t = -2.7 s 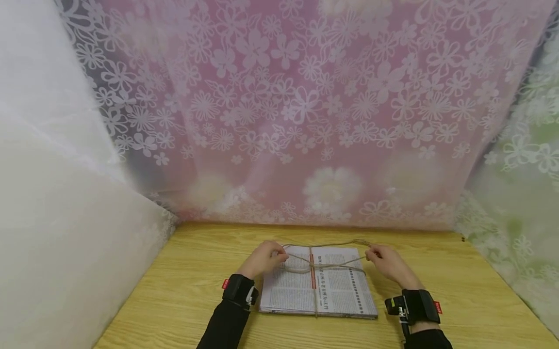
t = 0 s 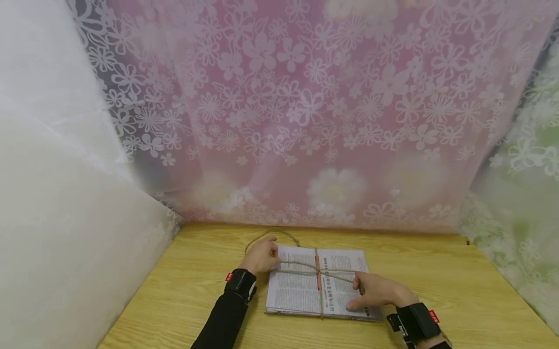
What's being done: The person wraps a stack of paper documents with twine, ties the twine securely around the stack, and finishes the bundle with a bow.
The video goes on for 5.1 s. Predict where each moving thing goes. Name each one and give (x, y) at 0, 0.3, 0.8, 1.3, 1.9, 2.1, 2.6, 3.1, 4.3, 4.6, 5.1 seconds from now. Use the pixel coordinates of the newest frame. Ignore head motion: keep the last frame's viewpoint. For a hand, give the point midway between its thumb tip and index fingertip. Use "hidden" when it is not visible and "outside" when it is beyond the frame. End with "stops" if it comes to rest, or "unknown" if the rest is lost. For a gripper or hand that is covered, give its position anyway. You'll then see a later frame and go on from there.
left hand: (279, 259) (279, 257) (270, 264) (270, 269) (278, 284) (285, 274) (285, 282) (291, 269) (278, 274) (277, 272) (274, 260)
right hand: (356, 296) (356, 300) (358, 291) (363, 285) (357, 273) (352, 276) (351, 269) (345, 267) (349, 271) (349, 271) (355, 254)

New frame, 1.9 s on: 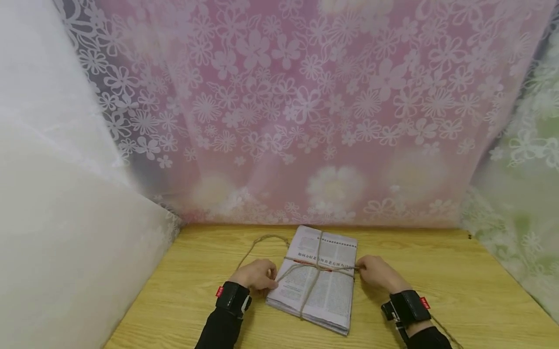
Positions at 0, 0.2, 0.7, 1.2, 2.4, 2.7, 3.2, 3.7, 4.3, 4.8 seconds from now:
left hand: (280, 284) (286, 273) (286, 282) (292, 268) (279, 274) (278, 272) (274, 260) (285, 238) (300, 238) (317, 249)
right hand: (359, 270) (354, 273) (352, 267) (346, 264) (350, 269) (351, 269) (356, 252) (347, 231) (329, 241) (323, 247)

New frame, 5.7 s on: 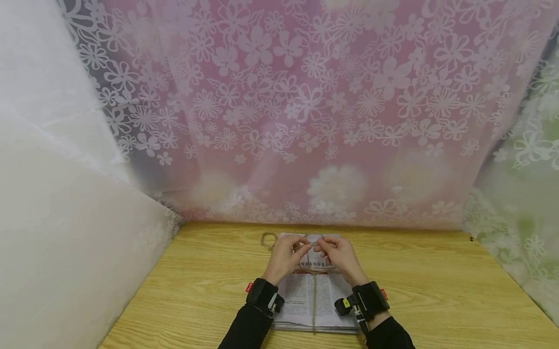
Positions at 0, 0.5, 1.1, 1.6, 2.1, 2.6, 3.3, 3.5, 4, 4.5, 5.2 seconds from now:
left hand: (314, 246) (310, 251) (315, 251) (303, 239) (287, 233) (273, 248) (253, 264) (255, 258) (281, 252) (295, 261) (275, 257)
right hand: (321, 241) (324, 238) (325, 237) (333, 235) (353, 234) (376, 241) (384, 247) (384, 244) (353, 248) (344, 268) (383, 257)

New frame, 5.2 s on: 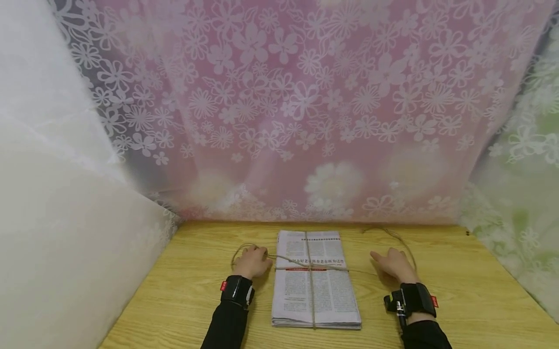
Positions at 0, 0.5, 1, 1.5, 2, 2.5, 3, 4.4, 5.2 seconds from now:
left hand: (273, 255) (260, 244) (291, 264) (292, 261) (297, 246) (308, 242) (310, 244) (314, 247) (308, 240)
right hand: (381, 252) (343, 266) (341, 261) (342, 262) (356, 261) (354, 240) unknown

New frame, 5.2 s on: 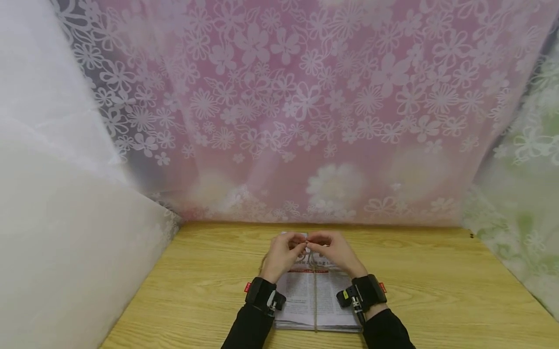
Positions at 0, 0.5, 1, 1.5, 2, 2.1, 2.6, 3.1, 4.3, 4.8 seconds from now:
left hand: (310, 241) (295, 247) (287, 253) (282, 233) (298, 262) (303, 270) (320, 270) (308, 246) (301, 243) (302, 244)
right hand: (311, 241) (313, 240) (314, 241) (317, 241) (320, 238) (319, 238) (318, 238) (313, 243) (327, 277) (361, 265)

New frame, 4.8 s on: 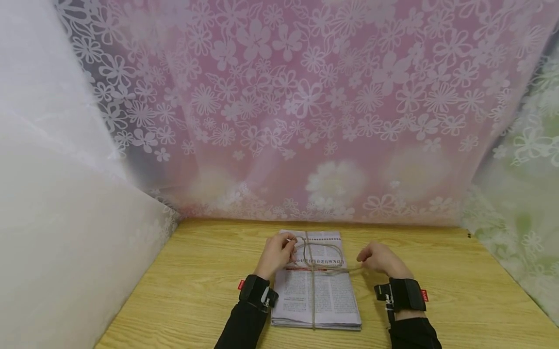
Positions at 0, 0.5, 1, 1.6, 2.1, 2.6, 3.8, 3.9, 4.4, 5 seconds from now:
right hand: (360, 261) (311, 269) (308, 268) (319, 281) (350, 281) (327, 252) (317, 281) (319, 282) (339, 285) (318, 268)

